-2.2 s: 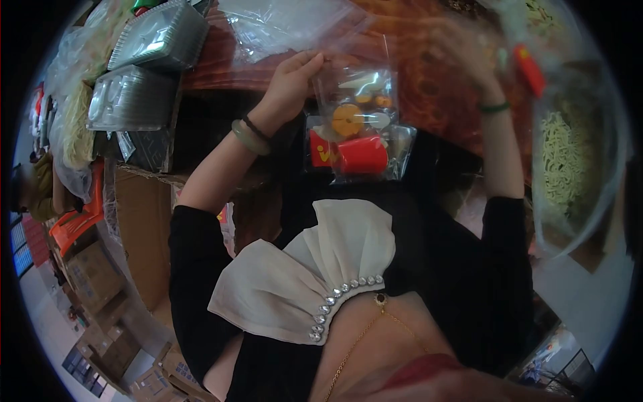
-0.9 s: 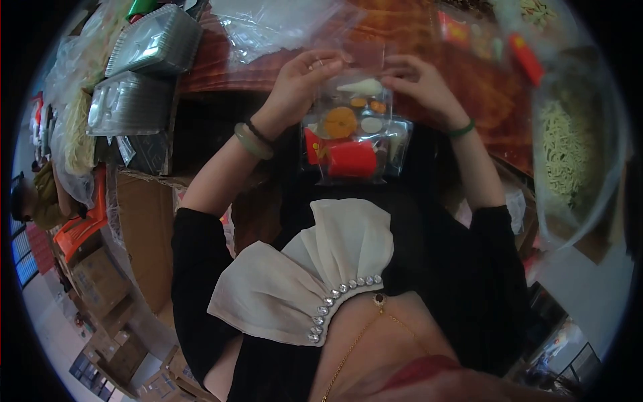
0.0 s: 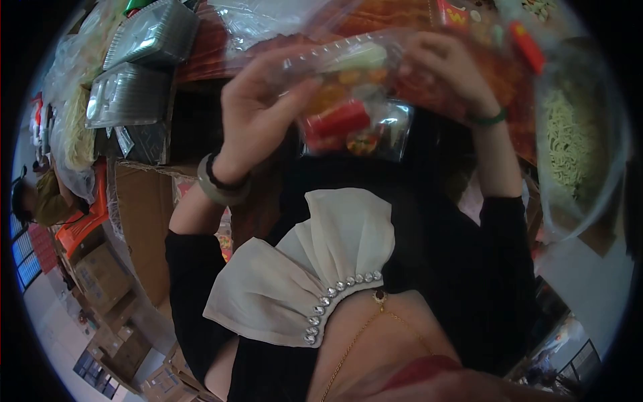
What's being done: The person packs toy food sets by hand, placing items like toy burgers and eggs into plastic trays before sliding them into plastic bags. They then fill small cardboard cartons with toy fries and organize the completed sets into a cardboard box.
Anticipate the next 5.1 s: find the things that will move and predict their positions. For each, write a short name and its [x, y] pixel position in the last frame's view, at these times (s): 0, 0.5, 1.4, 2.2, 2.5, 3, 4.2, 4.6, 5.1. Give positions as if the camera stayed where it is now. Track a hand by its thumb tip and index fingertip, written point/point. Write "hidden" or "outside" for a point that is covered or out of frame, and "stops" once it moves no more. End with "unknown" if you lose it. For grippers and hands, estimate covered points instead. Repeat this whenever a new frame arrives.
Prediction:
bagged toy food set: [340, 92] [359, 125] [352, 132] stops
clear tray of toy food: [470, 22] [470, 22] [470, 22] [470, 22] [470, 16] [449, 22] [383, 28] [379, 22] [378, 16]
clear plastic bag: hidden hidden hidden outside outside outside [295, 6] [293, 1] outside
left hand: [311, 90]/[312, 53] [313, 119]/[295, 78] [267, 92]/[248, 61] [334, 22]/[328, 1] [345, 20]/outside [328, 11]/[325, 6] [324, 8]/[320, 0] [326, 7]/outside [335, 21]/[331, 19]
right hand: [426, 50]/[406, 51] [373, 131]/[372, 112] [127, 60]/[129, 51] outside [480, 39]/outside [447, 45]/[450, 4] [387, 52]/[369, 4] [381, 43]/[367, 0] [371, 34]/outside

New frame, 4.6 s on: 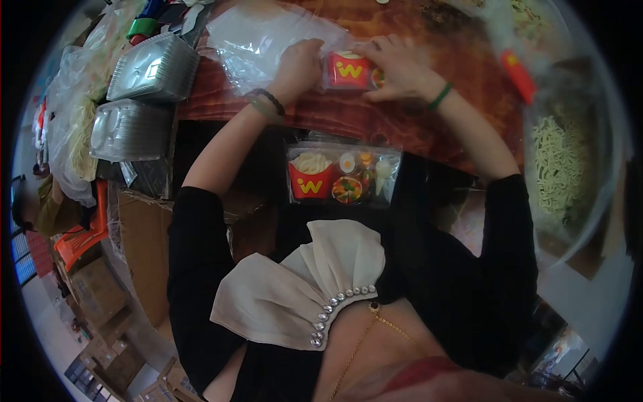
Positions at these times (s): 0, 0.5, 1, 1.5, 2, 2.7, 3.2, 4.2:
clear tray of toy food: [368, 70] [367, 64] [367, 70] [388, 103] [338, 159] [343, 158] [349, 160] [372, 156]
clear plastic bag: [286, 50] [301, 43] [329, 46] [382, 111] [334, 151] [341, 147] [347, 160] [368, 165]
left hand: [318, 53]/[321, 43] [326, 71]/[322, 69] [360, 66]/[367, 54] [407, 93]/[423, 76] [300, 92]/[309, 88] [305, 91]/[317, 83] [310, 124]/[308, 123] [268, 167]/[236, 112]
right hand: [370, 91]/[357, 47] [360, 82]/[361, 38] [409, 104]/[394, 71] [435, 80]/[434, 67] [341, 62]/[344, 62] [374, 42]/[375, 34] [385, 109]/[386, 109] [435, 117]/[418, 93]

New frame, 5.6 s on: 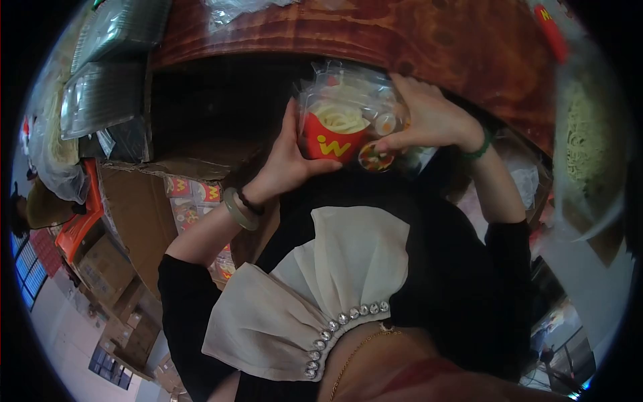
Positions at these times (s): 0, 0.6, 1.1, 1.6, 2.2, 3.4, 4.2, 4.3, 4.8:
bagged toy food set: [357, 123] [396, 112] [433, 5] [453, 57] outside [157, 245] hidden hidden hidden
bagged toy food set: hidden [405, 84] outside [459, 76] outside [158, 276] [175, 276] [177, 289] [169, 322]
clear tray of toy food: [357, 136] [395, 138] [427, 29] [438, 3] hidden hidden hidden hidden hidden
clear plastic bag: [357, 136] [395, 138] [427, 29] [438, 3] hidden hidden hidden hidden hidden
left hand: [339, 164]/[296, 96] [362, 164]/[310, 45] [407, 59]/outside [439, 61]/[400, 16] [51, 220]/[94, 115] [130, 342]/[122, 286] [170, 320]/[169, 276] [171, 317]/[171, 272] [164, 302]/[161, 275]
right hand: [383, 150]/[396, 69] [442, 161]/[447, 59] [462, 54]/outside [487, 57]/outside unknown

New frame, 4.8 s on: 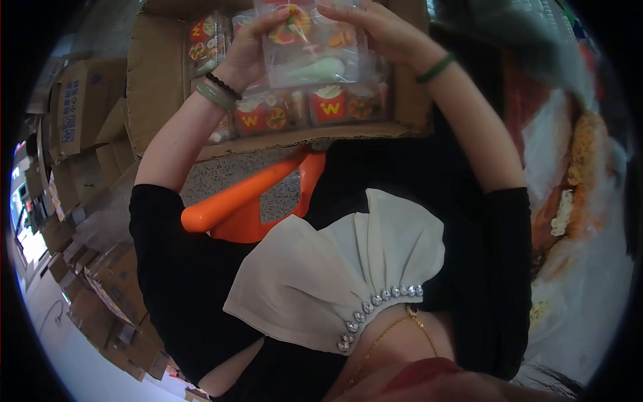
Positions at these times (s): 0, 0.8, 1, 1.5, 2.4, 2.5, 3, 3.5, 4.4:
bagged toy food set: [313, 35] [319, 63] [341, 91] [360, 97] [366, 92] stops
small stack of clear plastic trays: hidden hidden hidden hidden outside outside outside outside [600, 115]
left hand: [273, 13]/[300, 11] [311, 51]/[317, 32] [333, 79]/[335, 61] [364, 96]/[360, 58] outside outside outside outside unknown
right hand: [324, 10]/outside [472, 74]/[462, 34] [487, 83]/[480, 42] [487, 89]/[478, 53] outside stops

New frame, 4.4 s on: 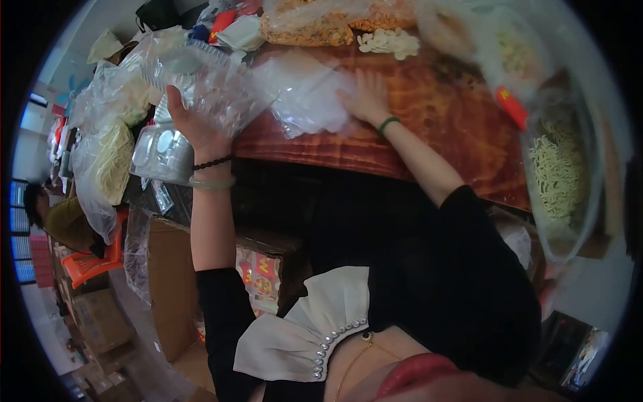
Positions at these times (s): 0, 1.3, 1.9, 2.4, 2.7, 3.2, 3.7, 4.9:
small stack of clear plastic trays: [206, 85] [450, 81] [413, 84] [330, 104] [355, 94] [426, 92] [464, 98] [400, 98]
clear plastic tray: hidden hidden [455, 104] [395, 95] [397, 89] hidden hidden [401, 83]
left hand: [168, 89]/[211, 63] [469, 82]/[458, 78] [432, 89]/[408, 66] [337, 105]/[342, 97] [354, 96]/[354, 86] [438, 91]/[441, 92] [485, 107]/[464, 85] [394, 95]/[403, 92]
right hand: [338, 93]/[361, 69] [465, 96]/[458, 95] [453, 99]/[455, 98] [406, 68]/[412, 59] [385, 91]/[393, 65] [443, 106]/[437, 106] [477, 120]/[471, 119] [497, 116]/[493, 116]

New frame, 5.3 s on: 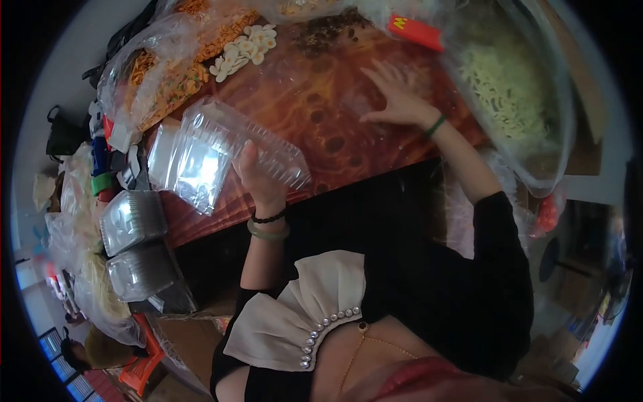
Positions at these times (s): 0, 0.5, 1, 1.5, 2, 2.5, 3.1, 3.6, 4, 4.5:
small stack of clear plastic trays: [249, 146] [259, 139] [244, 163] [213, 231] [227, 194] [310, 115] [361, 152] [341, 122] [146, 162] [116, 290]
clear plastic tray: [387, 88] [365, 70] [365, 70] [365, 70] [365, 70] [365, 70] hidden hidden hidden hidden
clear plastic tray: hidden hidden [246, 172] [281, 144] [283, 146] [283, 155] [283, 155] [283, 155] hidden hidden
clear plastic tray: hidden hidden hidden hidden hidden [320, 118] [433, 123] [411, 121] hidden hidden
left hand: [244, 148]/[247, 124] [269, 141]/[256, 114] [252, 170]/[237, 141] [223, 236]/[197, 203] [233, 208]/[213, 166] [338, 133]/[300, 91] [371, 167]/[358, 114] [337, 120]/[342, 86] [125, 166]/[121, 132] [99, 281]/[93, 272]
right hand: [365, 120]/[363, 75] [295, 146]/[291, 141] [273, 178]/[265, 181] [296, 102]/[298, 104] [298, 158]/[280, 126] [345, 150]/[337, 147] [426, 93]/[429, 95] [404, 100]/[411, 77] [187, 180]/[150, 158] [122, 283]/[109, 292]

